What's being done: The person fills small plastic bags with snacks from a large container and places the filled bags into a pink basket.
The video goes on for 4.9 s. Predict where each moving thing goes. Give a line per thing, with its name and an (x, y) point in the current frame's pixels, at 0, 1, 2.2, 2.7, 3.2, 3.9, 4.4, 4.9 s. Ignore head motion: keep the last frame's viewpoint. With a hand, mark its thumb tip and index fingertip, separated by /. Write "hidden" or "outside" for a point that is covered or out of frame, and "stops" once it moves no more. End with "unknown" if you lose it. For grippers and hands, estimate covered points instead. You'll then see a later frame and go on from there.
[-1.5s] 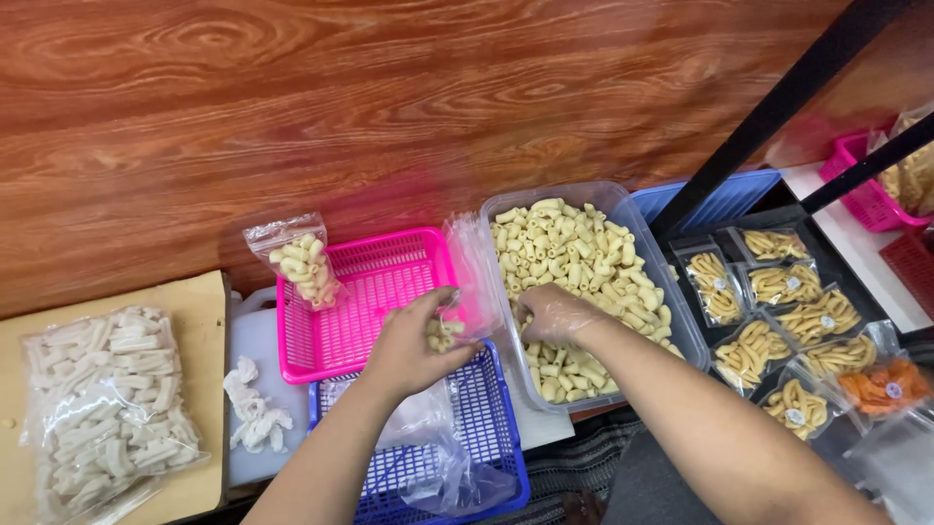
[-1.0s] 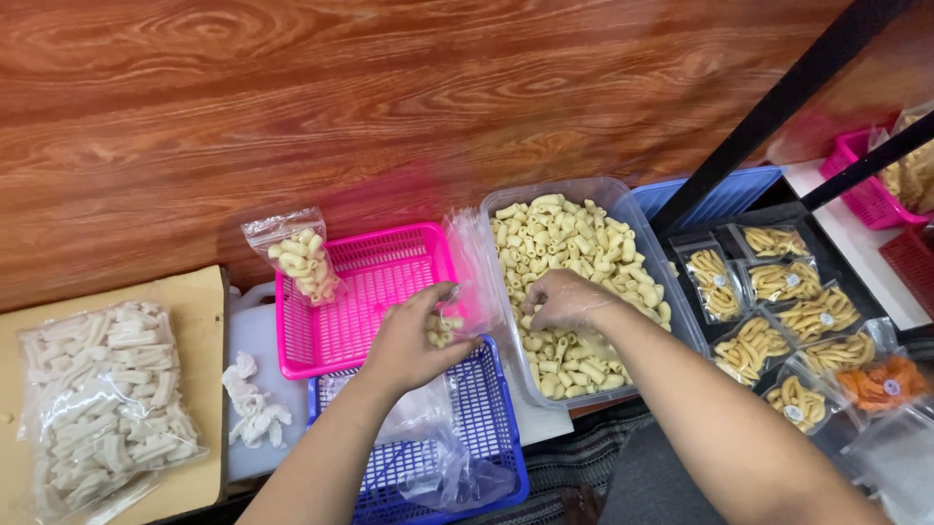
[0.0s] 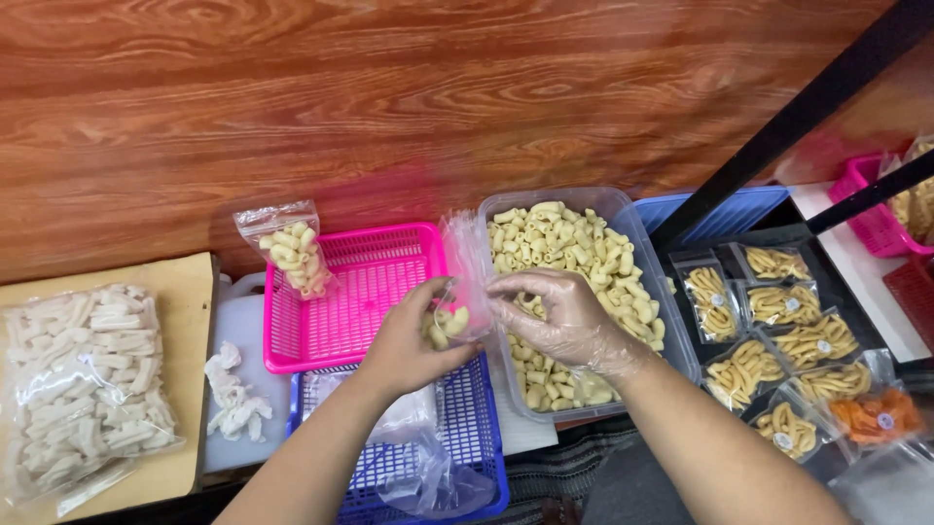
small clear zip bag of snacks: (451, 321) (465, 311) (430, 344) (428, 347) (434, 330) stops
left hand: (478, 354)/(456, 285) (487, 331)/(458, 245) (431, 306)/(446, 303) (433, 317)/(438, 294) (449, 367)/(431, 274) (445, 367)/(442, 275) (441, 366)/(437, 277) (443, 363)/(433, 275)
right hand: (489, 309)/(484, 290) (463, 325)/(456, 322) (469, 337)/(460, 324) (470, 341)/(447, 341) (455, 336)/(449, 311) (502, 323)/(496, 310) (506, 329)/(496, 318) (510, 305)/(501, 279)

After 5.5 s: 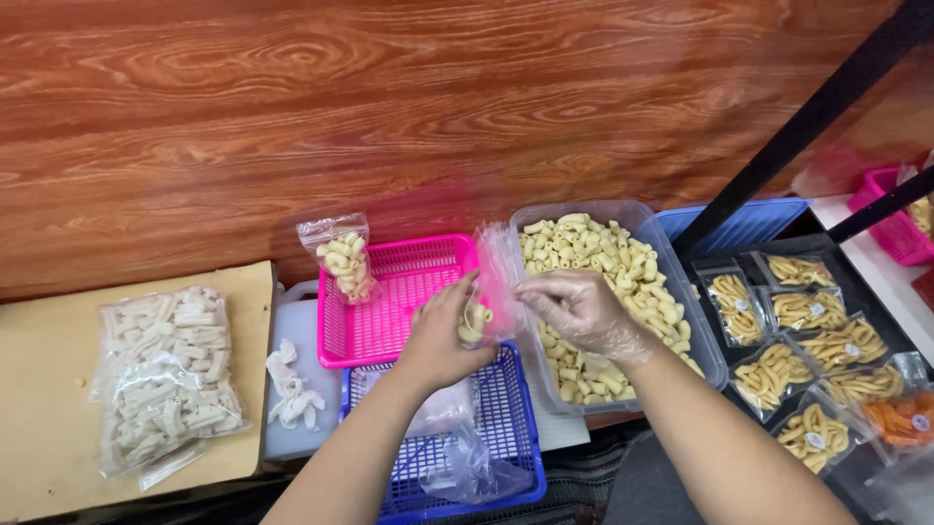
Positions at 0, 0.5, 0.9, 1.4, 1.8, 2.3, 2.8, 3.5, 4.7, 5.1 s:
small clear zip bag of snacks: (476, 321) (475, 319) (474, 318) (474, 318) (475, 316) (483, 314) (474, 319) (462, 343) (483, 317) (473, 318)
left hand: (494, 355)/(479, 271) (490, 354)/(478, 270) (492, 354)/(477, 271) (493, 353)/(476, 271) (496, 350)/(475, 270) (504, 351)/(483, 270) (506, 351)/(484, 281) (478, 295)/(490, 292) (499, 351)/(477, 267) (489, 349)/(472, 268)
right hand: (523, 298)/(511, 296) (555, 327)/(537, 301) (550, 324)/(545, 318) (555, 322)/(550, 317) (534, 277)/(529, 262) (507, 309)/(497, 287) (496, 325)/(492, 328) (494, 345)/(493, 339) (516, 292)/(503, 289) (557, 311)/(559, 265)

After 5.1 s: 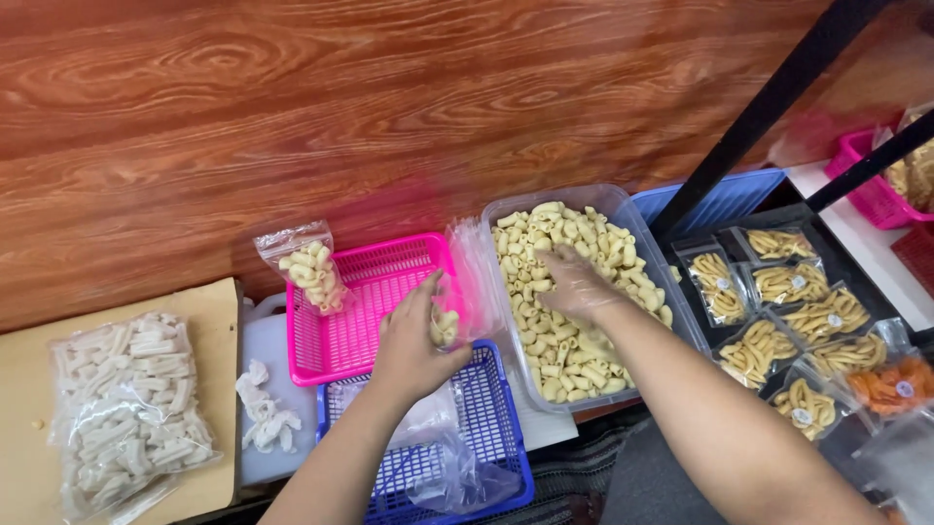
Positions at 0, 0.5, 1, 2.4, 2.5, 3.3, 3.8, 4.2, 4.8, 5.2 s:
right hand: (536, 306)/(535, 258) (539, 307)/(542, 283) (533, 292)/(538, 270) (471, 328)/(461, 321) (466, 330)/(460, 329) (454, 324)/(429, 319) (530, 312)/(531, 277) (527, 330)/(522, 310) (548, 334)/(533, 319) (539, 297)/(530, 286)

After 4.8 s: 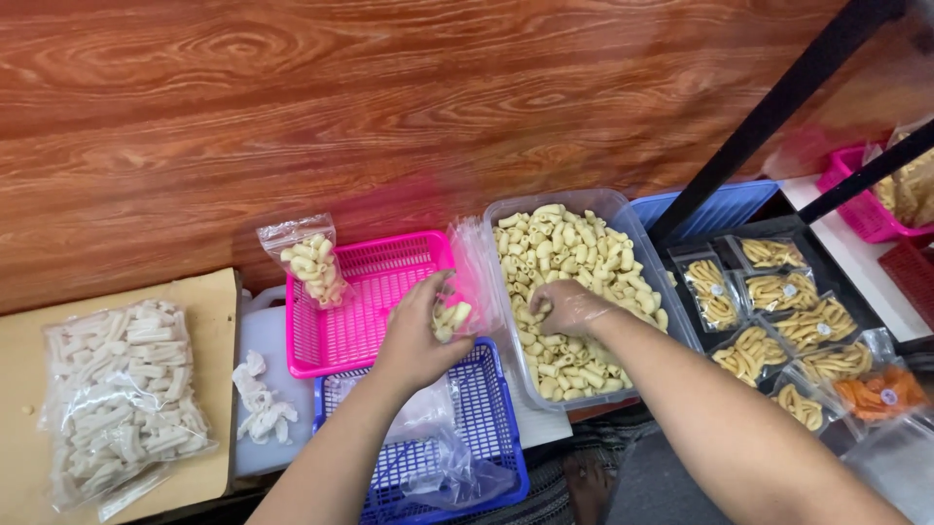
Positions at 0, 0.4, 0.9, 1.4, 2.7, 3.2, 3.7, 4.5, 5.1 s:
small clear zip bag of snacks: (451, 316) (452, 314) (454, 308) (448, 308) (454, 316) (435, 344) (435, 336) (444, 313) (444, 314)
pale tube snack piece: hidden (551, 277) (460, 279) hidden hidden hidden hidden hidden hidden
left hand: (470, 342)/(454, 273) (471, 342)/(452, 271) (487, 336)/(452, 265) (478, 336)/(454, 266) (482, 331)/(458, 267) (455, 285)/(465, 277) (445, 276)/(455, 274) (472, 336)/(433, 252) (466, 342)/(438, 260)
right hand: (547, 333)/(533, 318) (539, 296)/(531, 285) (477, 304)/(472, 288) (472, 335)/(456, 307) (465, 331)/(455, 305) (470, 323)/(450, 313) (472, 328)/(459, 314) (457, 318)/(436, 299) (534, 332)/(522, 306)

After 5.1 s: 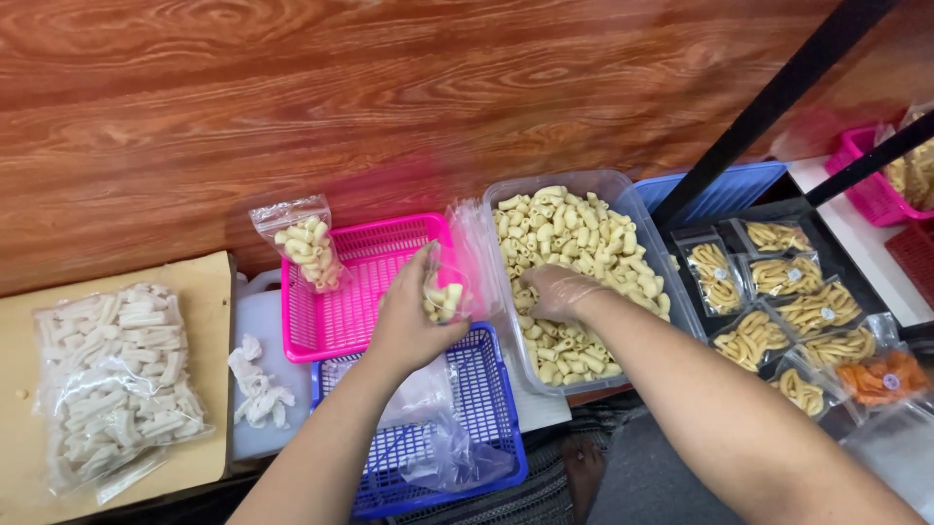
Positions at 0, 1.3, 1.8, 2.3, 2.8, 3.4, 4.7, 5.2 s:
small clear zip bag of snacks: (442, 299) (446, 302) (448, 296) (450, 296) (449, 296) (453, 300) (437, 336) (436, 325)
pale tube snack piece: hidden (519, 257) (451, 272) (446, 274) hidden hidden hidden hidden
left hand: (465, 327)/(435, 244) (471, 331)/(442, 247) (483, 331)/(443, 249) (484, 329)/(449, 244) (478, 329)/(450, 241) (477, 328)/(461, 253) (481, 304)/(454, 248) (440, 257)/(452, 257)
right hand: (534, 316)/(522, 290) (524, 273)/(512, 254) (469, 291)/(455, 251) (463, 325)/(453, 284) (468, 323)/(447, 286) (456, 330)/(441, 291) (483, 308)/(466, 306) (471, 319)/(462, 314)

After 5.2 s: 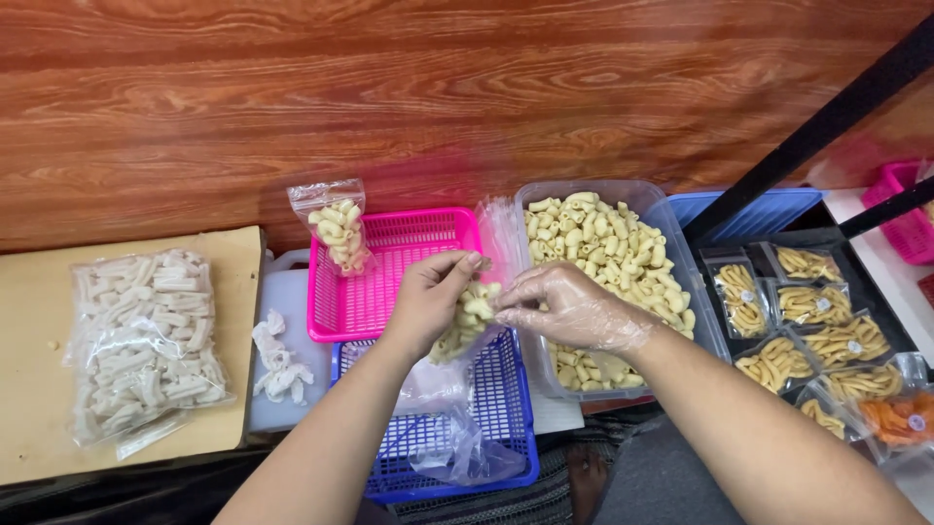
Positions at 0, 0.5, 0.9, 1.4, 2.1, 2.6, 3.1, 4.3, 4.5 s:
small clear zip bag of snacks: (466, 319) (468, 308) (470, 308) (470, 320) (467, 332) (474, 328) (470, 336) (463, 335) (469, 341)
pale tube snack piece: hidden hidden hidden hidden (496, 312) (547, 262) hidden hidden hidden
left hand: (476, 253)/(486, 254) (468, 243)/(481, 245) (473, 246)/(485, 242) (506, 306)/(494, 266) (504, 347)/(498, 270) (502, 348)/(497, 274) (507, 353)/(501, 276) (508, 301)/(500, 284) (515, 321)/(508, 297)
right hand: (502, 317)/(492, 311) (491, 304)/(492, 281) (491, 299)/(487, 277) (504, 288)/(493, 281) (505, 322)/(497, 305) (548, 279)/(548, 263) (520, 317)/(506, 307) (551, 277)/(538, 266) (532, 296)/(512, 292)

